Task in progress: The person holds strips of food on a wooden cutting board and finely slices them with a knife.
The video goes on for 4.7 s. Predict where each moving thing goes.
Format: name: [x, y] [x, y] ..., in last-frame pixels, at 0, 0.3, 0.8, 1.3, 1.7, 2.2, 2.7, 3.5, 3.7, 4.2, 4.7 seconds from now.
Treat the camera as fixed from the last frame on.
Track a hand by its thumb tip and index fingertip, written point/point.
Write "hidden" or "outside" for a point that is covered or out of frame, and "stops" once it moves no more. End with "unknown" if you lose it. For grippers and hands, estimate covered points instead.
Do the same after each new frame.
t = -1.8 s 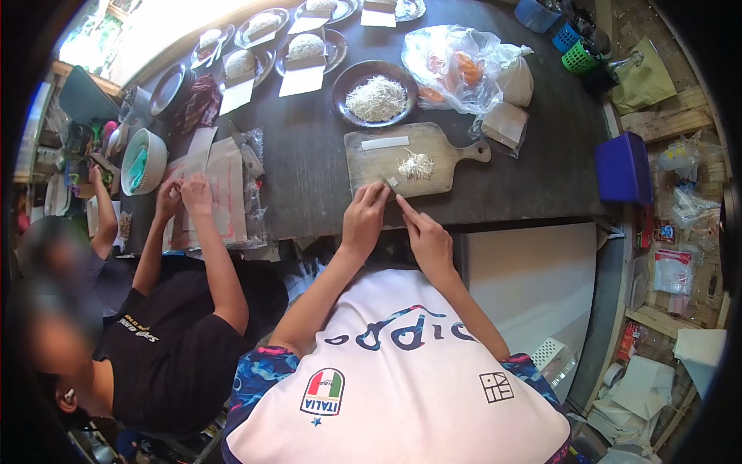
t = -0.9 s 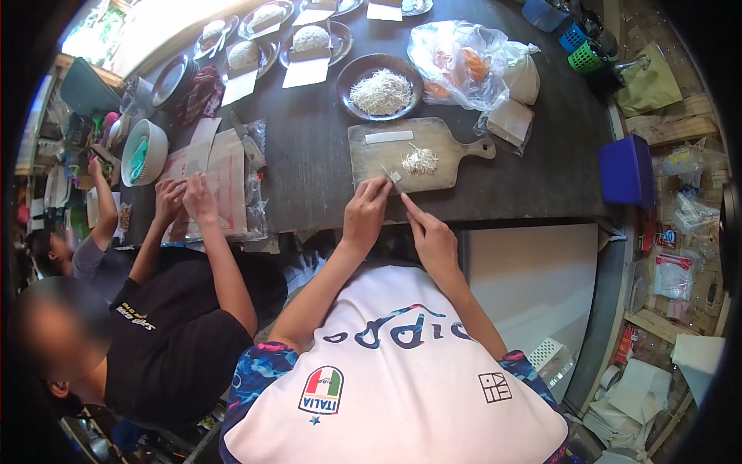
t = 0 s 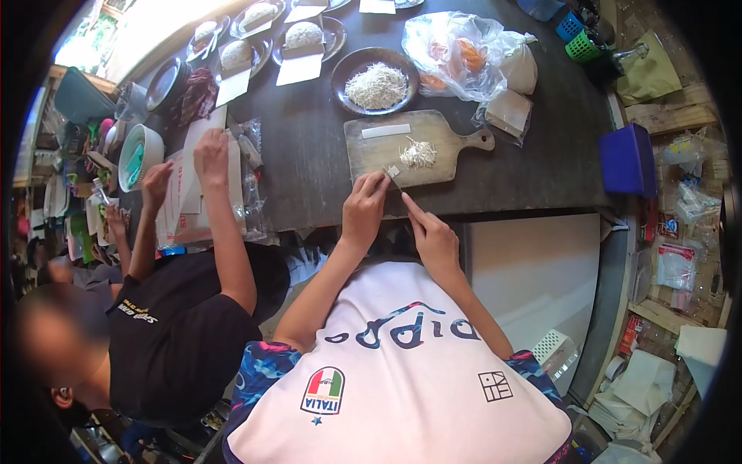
small kitchen knife: [395, 183] [395, 185] [391, 179] [388, 177] [390, 181] [393, 183] [386, 175] [386, 176] [388, 178] [383, 175] [387, 181]
right hand: [409, 218]/[404, 194] [410, 219]/[405, 195] [404, 212]/[399, 189] [402, 207]/[397, 183] [404, 210]/[399, 186] [407, 217]/[402, 193] [402, 208]/[396, 185] [399, 207]/[394, 183] [401, 210]/[397, 187] [397, 204]/[392, 180] [400, 212]/[394, 189]

